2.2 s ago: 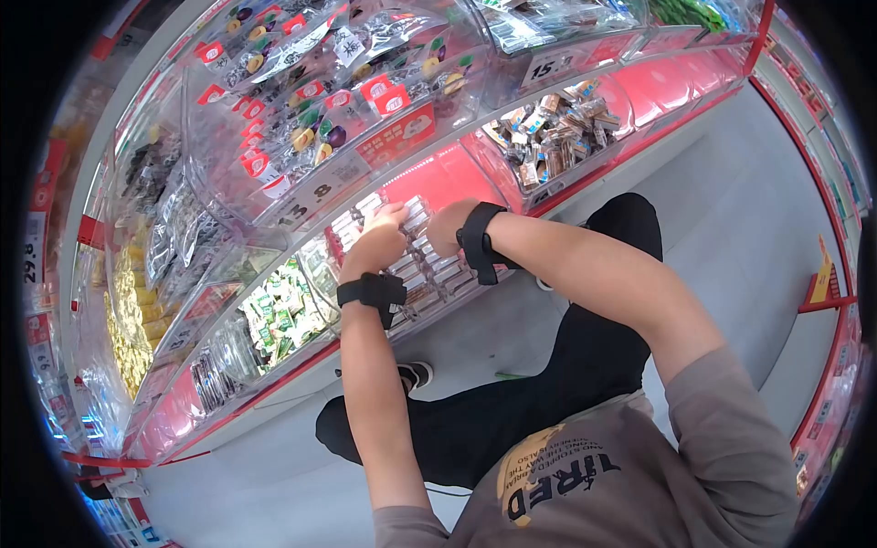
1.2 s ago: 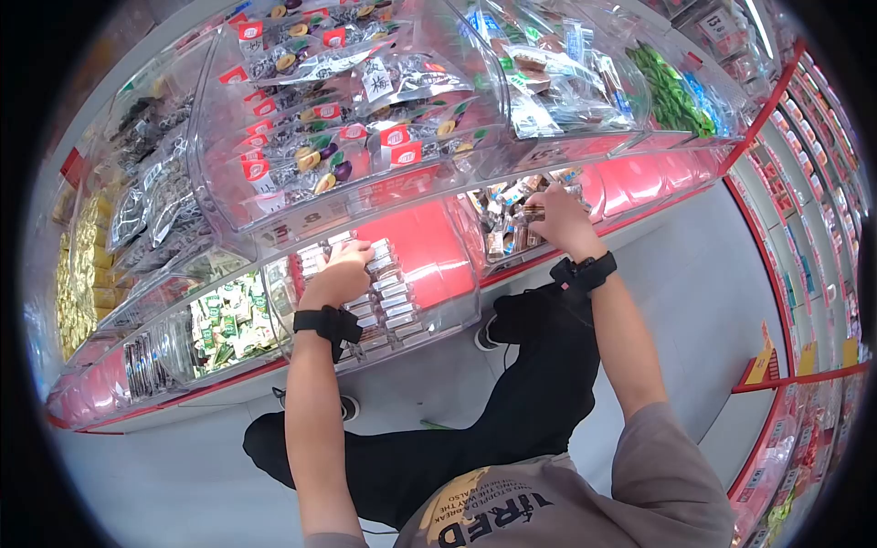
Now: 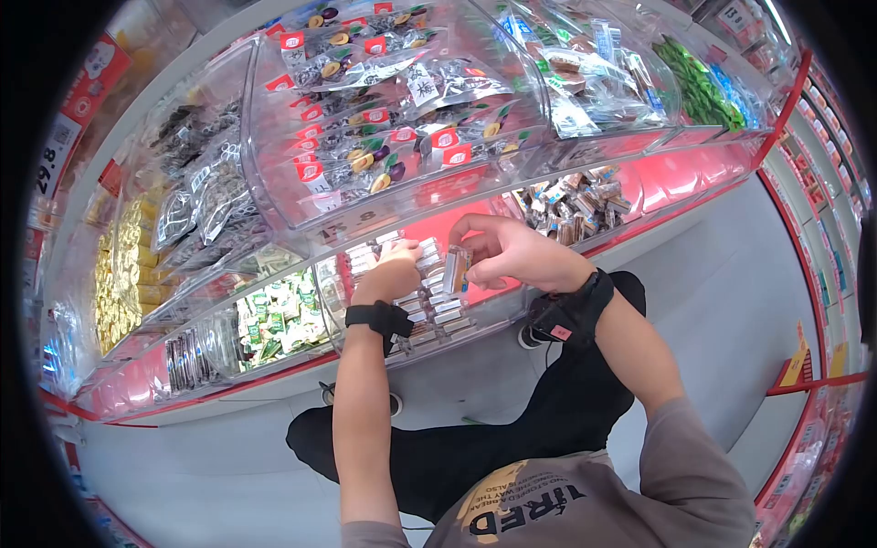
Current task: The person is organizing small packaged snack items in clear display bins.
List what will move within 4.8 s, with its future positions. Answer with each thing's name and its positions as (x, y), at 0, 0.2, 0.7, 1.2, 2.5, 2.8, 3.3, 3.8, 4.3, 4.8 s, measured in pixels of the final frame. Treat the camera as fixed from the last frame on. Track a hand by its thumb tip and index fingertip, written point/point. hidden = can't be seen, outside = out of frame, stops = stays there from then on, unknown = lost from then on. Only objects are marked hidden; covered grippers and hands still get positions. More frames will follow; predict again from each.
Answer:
small brown wrapped snack bar: (454, 270) (434, 248) hidden hidden hidden hidden hidden hidden hidden hidden
small brown wrapped snack bar: hidden hidden hidden hidden hidden (527, 207) (559, 225) (531, 266) (423, 244) hidden
right hand: (474, 275)/(447, 250) (443, 248)/(431, 231) (419, 218)/(421, 215) (420, 226)/(423, 222) (519, 215)/(521, 200) (523, 219)/(525, 203) (555, 241)/(553, 215) (542, 277)/(525, 254) (426, 248)/(422, 233) (420, 219)/(424, 216)

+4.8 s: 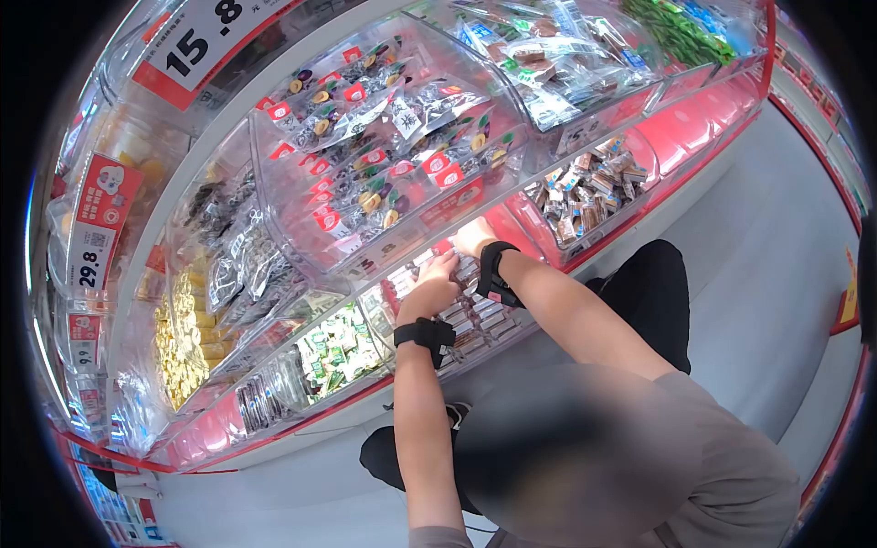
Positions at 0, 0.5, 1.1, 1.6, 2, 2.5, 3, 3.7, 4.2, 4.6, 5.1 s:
small brown wrapped snack bar: hidden hidden hidden hidden (599, 172) (567, 202) (511, 277) hidden hidden hidden hidden
right hand: (450, 234)/(454, 230) (440, 240)/(439, 231) (553, 215)/(541, 219) (594, 163)/(608, 137) (592, 178)/(593, 153) (568, 210)/(562, 186) (506, 304)/(495, 284) (443, 229)/(446, 225) (445, 227)/(449, 216) (437, 252)/(440, 243) (578, 224)/(561, 221)

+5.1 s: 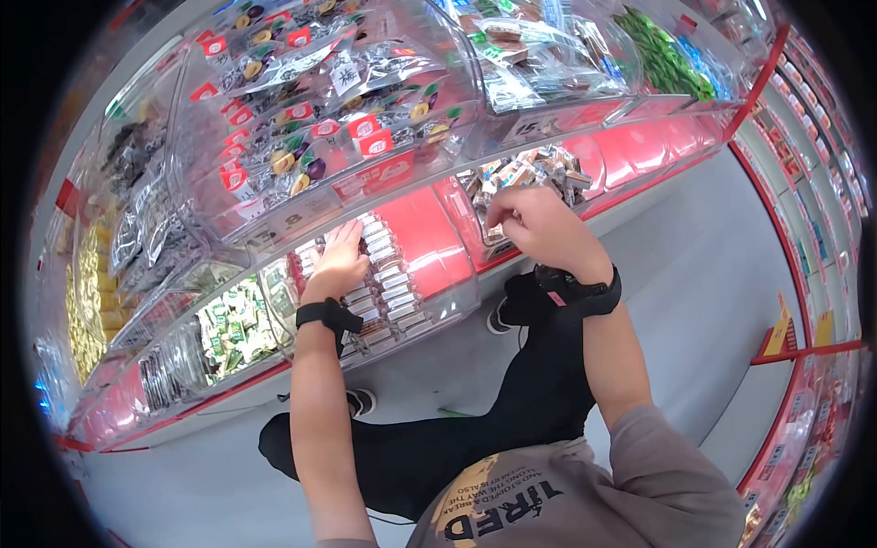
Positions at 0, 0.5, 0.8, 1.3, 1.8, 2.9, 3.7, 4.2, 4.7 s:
small brown wrapped snack bar: hidden hidden hidden hidden hidden hidden (542, 170) (520, 203) (383, 250)
left hand: (361, 260)/(358, 225) (361, 259)/(358, 225) (360, 259)/(358, 226) (361, 256)/(359, 225) (378, 262)/(360, 223) (380, 246)/(361, 213) (375, 241)/(357, 216) stops
right hand: (513, 222)/(495, 216) (528, 181)/(524, 165) (526, 186)/(525, 175) (407, 271)/(390, 244) (369, 207)/(370, 199) (351, 214)/(356, 206) (536, 178)/(544, 157) (537, 193)/(519, 180) (388, 236)/(382, 236)

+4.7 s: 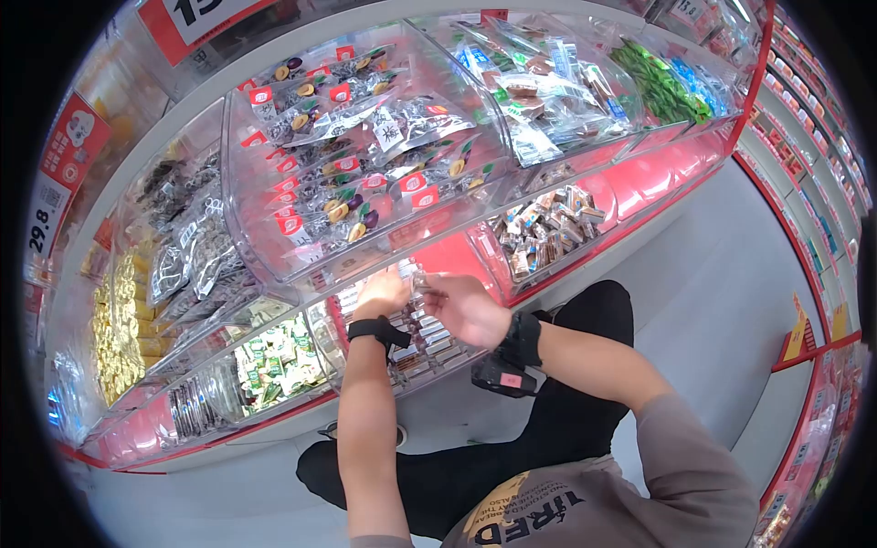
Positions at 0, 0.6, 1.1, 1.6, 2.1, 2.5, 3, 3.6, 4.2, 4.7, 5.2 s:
small brown wrapped snack bar: hidden hidden hidden hidden hidden hidden hidden (504, 225) (512, 269) (405, 270) hidden
right hand: (426, 276)/(421, 277) (383, 246)/(390, 235) (386, 254)/(394, 243) (393, 246)/(394, 239) (390, 247)/(393, 243) (390, 247)/(393, 243) (447, 339)/(424, 328) (497, 225)/(513, 220) (505, 291)/(522, 254) (401, 256)/(401, 255) (401, 230)/(412, 223)

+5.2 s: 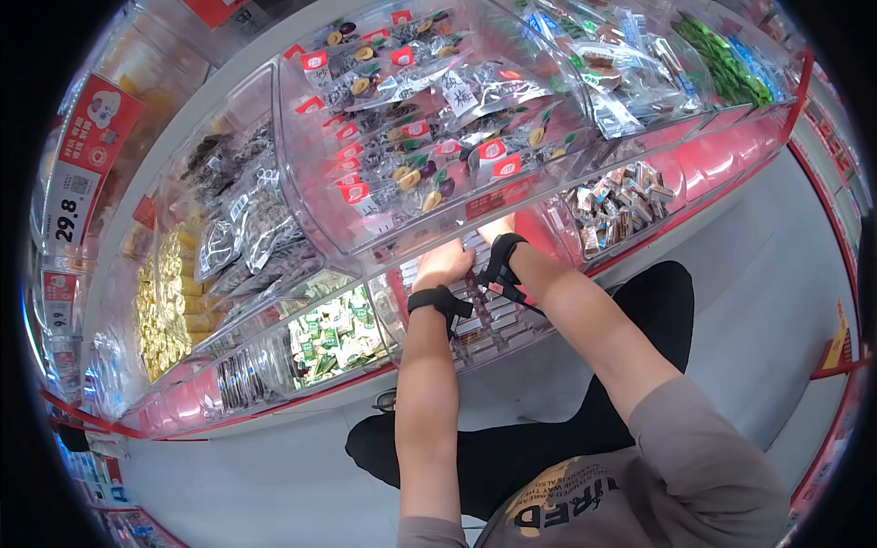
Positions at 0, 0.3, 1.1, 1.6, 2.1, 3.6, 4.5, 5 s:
left hand: (472, 254)/(457, 222) (470, 254)/(458, 222) (474, 253)/(459, 223) (473, 255)/(458, 218) (473, 242)/(455, 216) (461, 242)/(457, 225) (469, 234)/(460, 212) (472, 236)/(455, 215)
right hand: (466, 200)/(477, 193) (463, 203)/(472, 197) (453, 213)/(471, 195) (467, 197)/(481, 199) (465, 197)/(478, 190) (467, 194)/(480, 195) (480, 190)/(478, 198) (471, 195)/(478, 202)

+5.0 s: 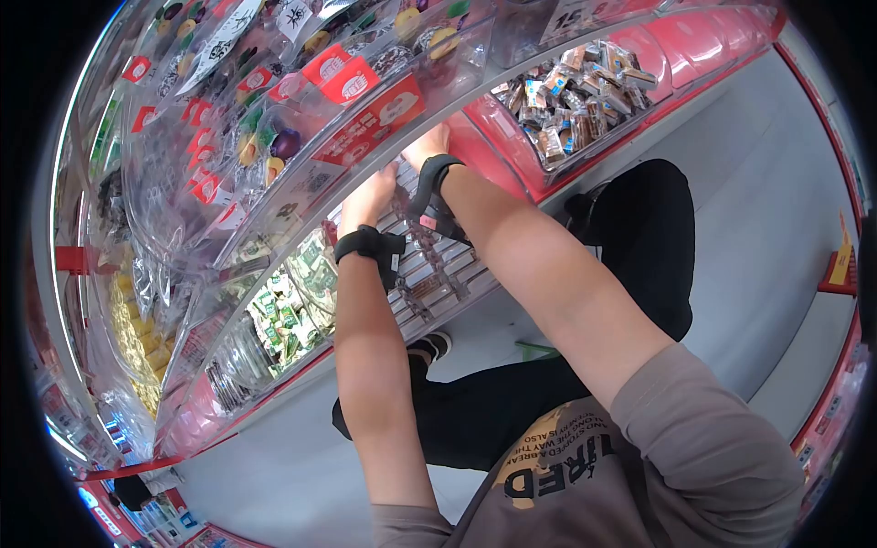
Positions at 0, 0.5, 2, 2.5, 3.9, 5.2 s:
small brown wrapped snack bar: hidden hidden hidden hidden (428, 189) (424, 147)
left hand: (403, 166)/(380, 146) (403, 167)/(381, 144) (350, 166)/(341, 167) (357, 165)/(343, 164) (410, 160)/(386, 142) (394, 170)/(390, 146)
right hand: (395, 119)/(408, 123) (397, 119)/(409, 124) (412, 124)/(408, 139) (413, 125)/(430, 138) (428, 180)/(426, 195) (423, 148)/(415, 153)

